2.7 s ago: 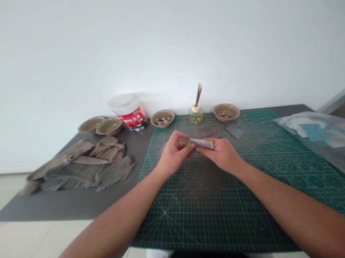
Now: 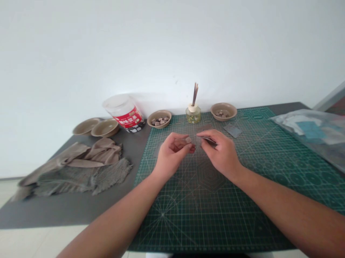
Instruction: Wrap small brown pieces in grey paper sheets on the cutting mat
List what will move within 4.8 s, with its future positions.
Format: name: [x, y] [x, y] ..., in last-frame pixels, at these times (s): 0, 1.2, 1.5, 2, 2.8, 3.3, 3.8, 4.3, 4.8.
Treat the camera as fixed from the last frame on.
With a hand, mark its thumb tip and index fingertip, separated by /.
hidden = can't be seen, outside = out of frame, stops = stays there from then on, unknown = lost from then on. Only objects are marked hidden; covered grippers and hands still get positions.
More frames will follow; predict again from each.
grey sandpaper sheet: [208, 141] [190, 145] [193, 147] [193, 147] [195, 145] [191, 146] [194, 150] [192, 147] [197, 150]
left hand: [193, 145]/[187, 140] [192, 149]/[183, 151] [193, 149]/[186, 152] [193, 149]/[188, 151] [191, 147]/[187, 146] [191, 147]/[188, 147] [191, 147]/[186, 149] [191, 148]/[184, 152] [192, 146]/[184, 151]
right hand: [205, 141]/[196, 137] [196, 149]/[186, 141] [197, 150]/[186, 140] [199, 148]/[188, 139] [200, 147]/[189, 137] [197, 148]/[187, 139] [197, 146]/[188, 137] [198, 149]/[187, 139] [199, 144]/[191, 139]

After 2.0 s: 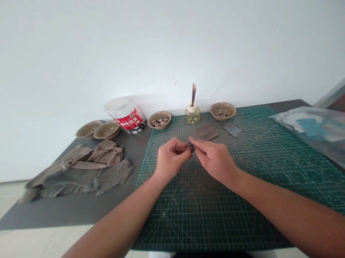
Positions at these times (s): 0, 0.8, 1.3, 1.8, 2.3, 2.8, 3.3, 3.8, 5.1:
grey sandpaper sheet: [192, 147] [194, 145] [191, 146] [194, 150] [191, 147] [196, 150] [193, 152] [193, 162] [190, 165]
small brown piece: [189, 145] [188, 142] [187, 144] [188, 143] [187, 143] [187, 143] [185, 140] [184, 140] [196, 163]
left hand: [192, 149]/[187, 151] [191, 147]/[187, 146] [191, 147]/[187, 147] [191, 147]/[185, 149] [190, 148]/[184, 152] [191, 146]/[183, 151] [188, 143]/[181, 146] [184, 141]/[180, 143] [193, 173]/[193, 163]
right hand: [198, 148]/[187, 139] [199, 147]/[188, 137] [196, 148]/[186, 139] [197, 146]/[187, 138] [197, 148]/[186, 139] [199, 144]/[190, 139] [195, 150]/[187, 144] [192, 158]/[190, 148] [199, 169]/[198, 167]

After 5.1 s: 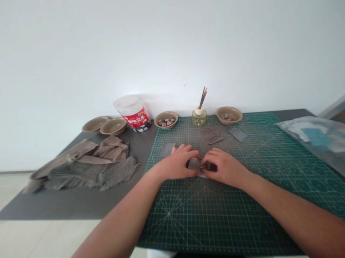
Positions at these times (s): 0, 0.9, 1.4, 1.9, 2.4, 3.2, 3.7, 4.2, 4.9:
right hand: [205, 170]/[204, 169] [202, 171]/[205, 173] [203, 170]/[205, 172] [206, 169]/[209, 171] [209, 175]/[210, 177] [208, 170]/[213, 170] [206, 167]/[210, 169] [210, 174]/[212, 173] [202, 173]/[207, 173]

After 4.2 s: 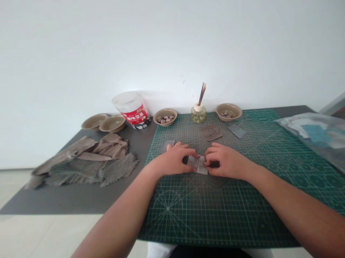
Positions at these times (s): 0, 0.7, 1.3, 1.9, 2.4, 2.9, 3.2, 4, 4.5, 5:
small brown piece: [205, 163] [199, 163] [206, 160] [199, 162] [200, 164] [204, 162] [199, 162] [199, 163] [200, 164] [192, 146]
left hand: [196, 171]/[198, 161] [196, 171]/[197, 162] [196, 171]/[198, 160] [196, 171]/[197, 161] [196, 171]/[197, 161] [196, 171]/[198, 161] [196, 171]/[196, 162] [196, 170]/[197, 162] [196, 171]/[196, 161] [193, 150]/[193, 149]
right hand: [208, 170]/[211, 170] [201, 169]/[205, 169] [207, 168]/[210, 168] [203, 168]/[206, 169] [204, 171]/[208, 172] [205, 169]/[210, 169] [202, 168]/[204, 169] [202, 169]/[204, 170] [203, 169]/[206, 170] [201, 168]/[201, 153]

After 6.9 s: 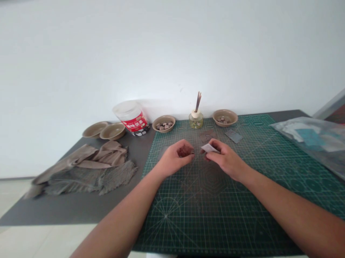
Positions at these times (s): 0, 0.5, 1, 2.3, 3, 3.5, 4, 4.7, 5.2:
grey sandpaper sheet: [209, 148] [206, 153] [206, 153] [207, 159] [207, 152] [206, 155] [208, 160] stops
small brown piece: [192, 152] [195, 154] [196, 155] [195, 158] [196, 157] stops
left hand: [196, 157]/[193, 153] [199, 161]/[196, 155] [201, 161]/[198, 156] [199, 164]/[196, 159] [200, 163]/[196, 156] [200, 165]/[197, 159] [201, 165]/[197, 161] [201, 163]/[194, 160] [200, 163]/[195, 163]
right hand: [206, 155]/[206, 154] [201, 158]/[198, 156] [201, 159]/[198, 157] [202, 163]/[196, 160] [204, 154]/[200, 146] [199, 157]/[203, 149] [200, 159]/[201, 158] [200, 156]/[201, 159] [200, 155]/[202, 159]

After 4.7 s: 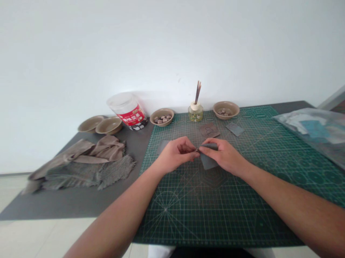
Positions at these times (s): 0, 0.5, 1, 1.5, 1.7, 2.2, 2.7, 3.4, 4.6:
grey sandpaper sheet: [209, 155] [208, 154] [208, 152] [208, 150] [209, 150] [214, 144] [213, 143] [210, 145] [211, 146]
right hand: [200, 149]/[201, 153] [200, 149]/[202, 152] [200, 148]/[202, 151] [201, 148]/[204, 150] [201, 148]/[202, 151] [209, 143]/[208, 142] [206, 145]/[207, 140] [202, 144]/[205, 144] [206, 140]/[208, 139]

